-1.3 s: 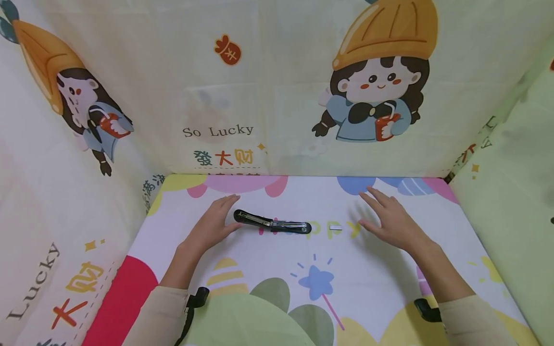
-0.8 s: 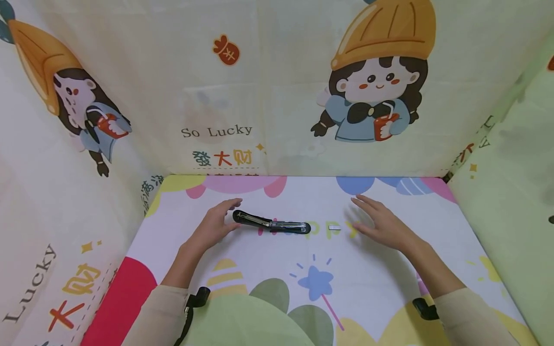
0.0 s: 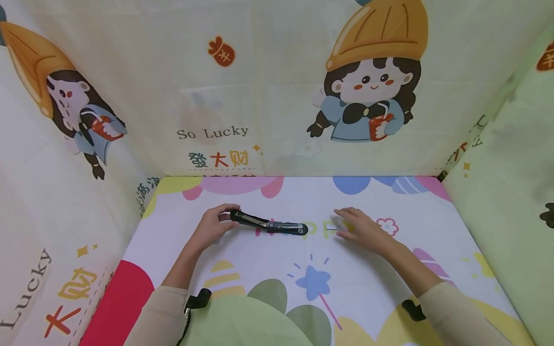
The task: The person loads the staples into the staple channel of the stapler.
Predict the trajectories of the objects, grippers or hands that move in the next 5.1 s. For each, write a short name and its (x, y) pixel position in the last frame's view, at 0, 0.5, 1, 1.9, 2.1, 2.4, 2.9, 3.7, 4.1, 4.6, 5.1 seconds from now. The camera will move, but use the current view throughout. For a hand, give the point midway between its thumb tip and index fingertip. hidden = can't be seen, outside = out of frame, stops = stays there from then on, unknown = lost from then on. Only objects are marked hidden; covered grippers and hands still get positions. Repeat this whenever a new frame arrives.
silver strip of staples: (332, 227) (332, 227) (331, 227) (326, 225) (325, 224) (321, 223) (313, 221) (291, 221) (282, 222) stops
right hand: (337, 223) (332, 228) (331, 230) (328, 227) (327, 227) (323, 226) (313, 224) (290, 224) (282, 225) stops

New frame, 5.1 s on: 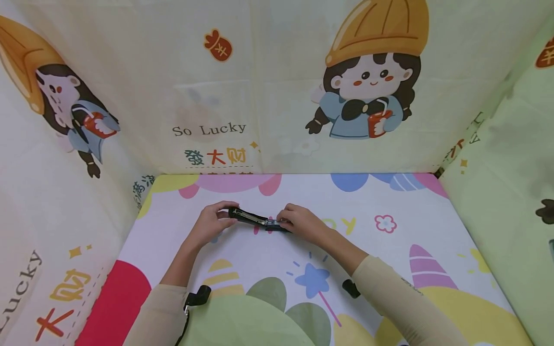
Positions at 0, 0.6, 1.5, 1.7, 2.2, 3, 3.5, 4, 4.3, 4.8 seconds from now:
silver strip of staples: (277, 221) (276, 221) (277, 222) (277, 222) (278, 223) (281, 224) (286, 224) (293, 225) stops
right hand: (278, 226) (278, 225) (277, 226) (277, 226) (280, 227) (277, 228) (281, 229) (289, 229) stops

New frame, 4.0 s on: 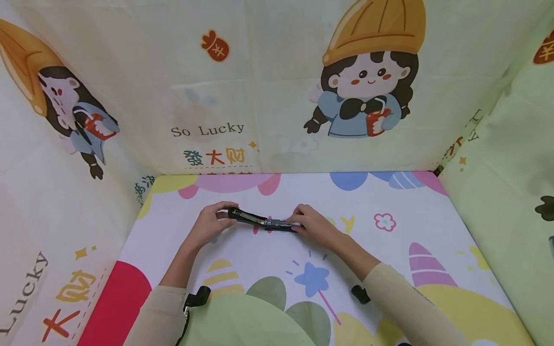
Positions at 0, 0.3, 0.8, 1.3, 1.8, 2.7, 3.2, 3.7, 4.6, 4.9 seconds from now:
black stapler: (267, 223) (267, 223) (267, 223) (267, 223) (267, 222) (275, 221) (280, 222) (282, 220) (288, 221) (289, 222)
left hand: (234, 216) (235, 216) (235, 216) (236, 216) (236, 216) (251, 211) (265, 210) (278, 211) (297, 219) (298, 221)
right hand: (288, 229) (290, 229) (291, 229) (299, 227) stops

